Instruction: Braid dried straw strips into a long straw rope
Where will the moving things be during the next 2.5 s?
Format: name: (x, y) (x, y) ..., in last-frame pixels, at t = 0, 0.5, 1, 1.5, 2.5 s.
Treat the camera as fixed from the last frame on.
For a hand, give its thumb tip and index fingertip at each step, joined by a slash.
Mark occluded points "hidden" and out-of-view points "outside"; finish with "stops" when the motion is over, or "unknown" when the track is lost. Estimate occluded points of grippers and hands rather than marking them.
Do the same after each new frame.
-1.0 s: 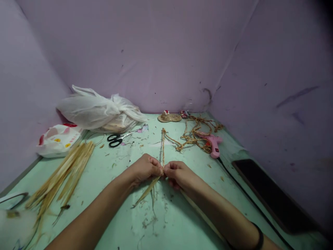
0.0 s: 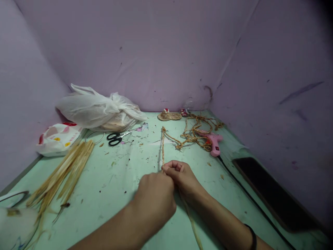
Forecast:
left hand: (167, 184)/(167, 186) (163, 173)/(161, 175) (163, 174)/(162, 176) (164, 174)/(162, 175) (170, 187)/(166, 192)
right hand: (162, 168)/(164, 170) (162, 171)/(162, 171) (166, 179)/(166, 186) (167, 164)/(166, 169) (163, 173)/(167, 174)

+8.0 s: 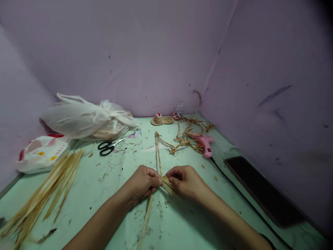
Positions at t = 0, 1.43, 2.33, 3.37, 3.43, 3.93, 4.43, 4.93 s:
dried straw strip: (180, 194) (180, 201) (190, 215) (152, 225) (153, 225) hidden hidden hidden
left hand: (163, 182)/(160, 185) (161, 186)/(161, 190) (158, 183)/(159, 188) (161, 185)/(161, 193) (160, 186)/(160, 194) (166, 190)/(164, 197) (166, 191)/(164, 195) (168, 186)/(166, 188)

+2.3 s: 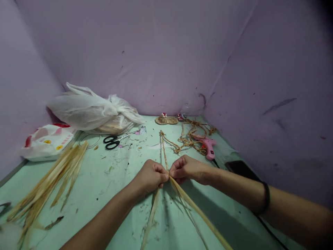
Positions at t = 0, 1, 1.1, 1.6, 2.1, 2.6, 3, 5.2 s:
dried straw strip: (198, 210) (160, 217) (160, 218) hidden hidden hidden hidden hidden
left hand: (167, 179)/(168, 184) (168, 181)/(168, 189) (167, 182)/(167, 189) (174, 186)/(171, 192) (175, 187)/(172, 190) (176, 182)/(174, 184) (174, 182)/(171, 184) (180, 199)/(176, 207)
right hand: (172, 177)/(171, 178) (169, 178)/(173, 180) (169, 179)/(173, 180) (172, 179)/(174, 179) (174, 179)/(175, 179) (172, 184)/(174, 179) (173, 183)/(174, 181) (173, 184)/(175, 184)

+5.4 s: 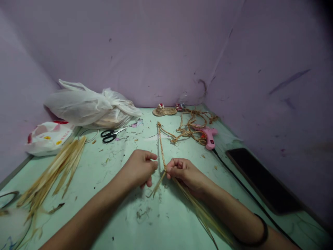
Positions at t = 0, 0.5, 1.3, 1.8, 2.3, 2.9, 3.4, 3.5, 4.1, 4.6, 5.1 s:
left hand: (162, 169)/(163, 170) (164, 176)/(162, 178) (166, 176)/(163, 176) (163, 178)/(164, 180) (160, 178)/(158, 181) (157, 180)/(156, 183) (170, 191)/(168, 195) (164, 174)/(162, 182) (165, 178)/(162, 179) (166, 178)/(166, 181) (166, 180)/(165, 180)
right hand: (166, 173)/(168, 174) (167, 175)/(167, 175) (167, 175)/(169, 181) (165, 176)/(168, 178) (165, 176)/(166, 176) (164, 175)/(166, 176) (164, 174)/(167, 175) (163, 173)/(166, 174) (169, 175)/(169, 178) (167, 190)/(163, 196) (167, 172)/(170, 180)

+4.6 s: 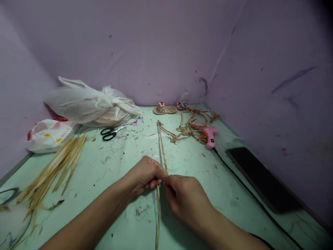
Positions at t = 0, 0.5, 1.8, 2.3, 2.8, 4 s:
dried straw strip: hidden hidden (58, 173) (60, 167) (140, 149) (199, 197)
right hand: (167, 188)/(162, 194) (166, 170)/(170, 178) (58, 148)/(61, 148) (61, 137)/(60, 138) (112, 128)/(119, 130) (176, 183)/(174, 185)

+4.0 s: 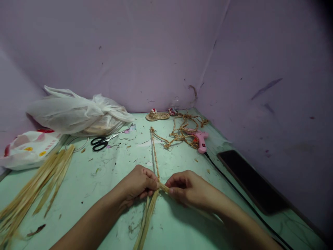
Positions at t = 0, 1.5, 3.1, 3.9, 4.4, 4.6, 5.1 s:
dried straw strip: (193, 207) (191, 219) (144, 229) hidden hidden hidden hidden
left hand: (160, 187)/(158, 188) (160, 186)/(159, 189) (156, 188)/(158, 192) (156, 196)/(154, 203) (172, 214)/(174, 214) (157, 177)/(157, 176) (160, 188)/(156, 191)
right hand: (169, 193)/(167, 196) (159, 186)/(162, 191) (161, 188)/(161, 189) (159, 189)/(159, 191) (157, 188)/(163, 190) stops

